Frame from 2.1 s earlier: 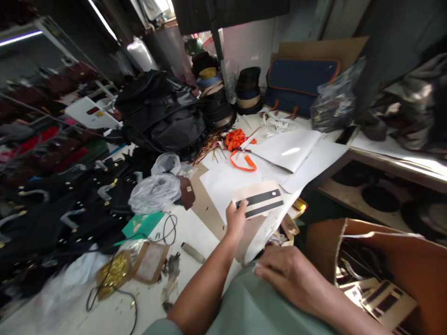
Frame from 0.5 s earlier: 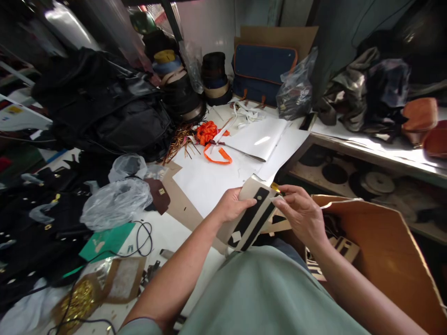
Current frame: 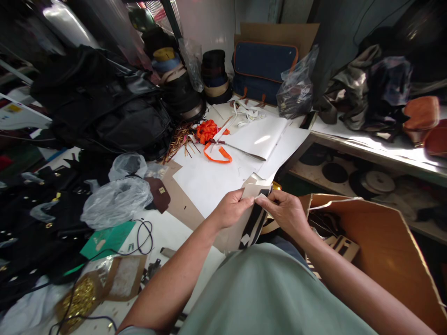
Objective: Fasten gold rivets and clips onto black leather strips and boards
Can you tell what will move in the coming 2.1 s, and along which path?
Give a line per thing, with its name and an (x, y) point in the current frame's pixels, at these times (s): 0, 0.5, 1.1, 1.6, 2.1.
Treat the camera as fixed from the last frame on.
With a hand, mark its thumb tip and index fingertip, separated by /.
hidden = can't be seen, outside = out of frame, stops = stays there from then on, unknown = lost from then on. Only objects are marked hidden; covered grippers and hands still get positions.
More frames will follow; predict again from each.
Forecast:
beige board with two black stripes: (250, 216) (251, 211) (254, 212) (259, 184) hidden
left hand: (257, 199)/(262, 196) (261, 196)/(260, 192) (261, 197)/(261, 194) (262, 174)/(258, 172) (299, 246)/(300, 238)
right hand: (258, 199)/(271, 210) (257, 200)/(268, 208) (259, 204)/(272, 215) (258, 240)/(264, 243) (274, 231)/(274, 234)

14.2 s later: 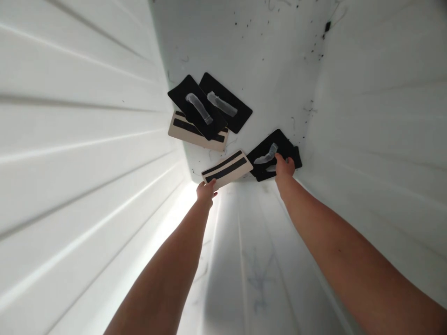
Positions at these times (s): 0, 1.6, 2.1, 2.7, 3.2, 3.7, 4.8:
bunch of black bag panels with wrapped handles: (210, 110) (216, 113) (226, 158) (231, 167) (232, 157) (229, 165) hidden
left hand: (215, 180)/(210, 181) (191, 136)/(191, 139) (211, 156)/(212, 156) (217, 159)/(216, 163) (222, 164)/(216, 161) (229, 178)/(224, 170) unknown

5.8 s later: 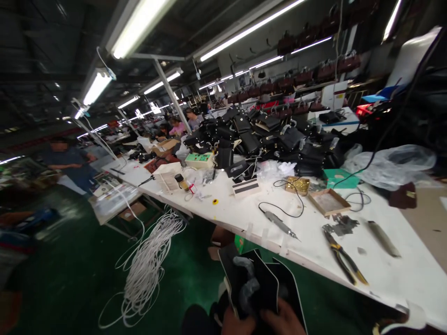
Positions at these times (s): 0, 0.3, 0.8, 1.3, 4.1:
bunch of black bag panels with wrapped handles: (257, 287) (255, 240) (236, 157) (241, 157) (235, 170)
left hand: (261, 307)/(258, 296) (252, 256)/(254, 250) (235, 161)/(234, 161) (230, 164)/(228, 162) (251, 261)/(253, 257)
right hand: (263, 311)/(254, 300) (255, 251)/(251, 249) (231, 157)/(234, 157) (240, 179)/(241, 180) (236, 247)/(237, 247)

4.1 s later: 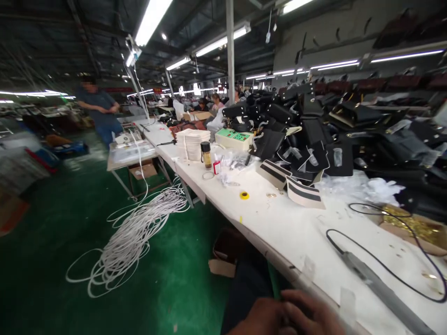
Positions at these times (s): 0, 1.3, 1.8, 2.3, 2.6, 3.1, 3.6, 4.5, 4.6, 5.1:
bunch of striped beige and black bag panels: (305, 193) (298, 181) (300, 185) (303, 188) stops
small gold clip: (271, 195) (271, 195) (271, 195) (271, 200) (277, 210) (281, 214) (282, 211) (280, 209) stops
small slim metal hand tool: (231, 184) (231, 184) (231, 184) (231, 184) (231, 184) (231, 184) (231, 184) (233, 184) (234, 184) (240, 182)
left hand: (293, 334)/(297, 326) (273, 231)/(276, 231) (278, 237)/(282, 231) unknown
right hand: (286, 303)/(277, 296) (295, 181)/(288, 185) unknown

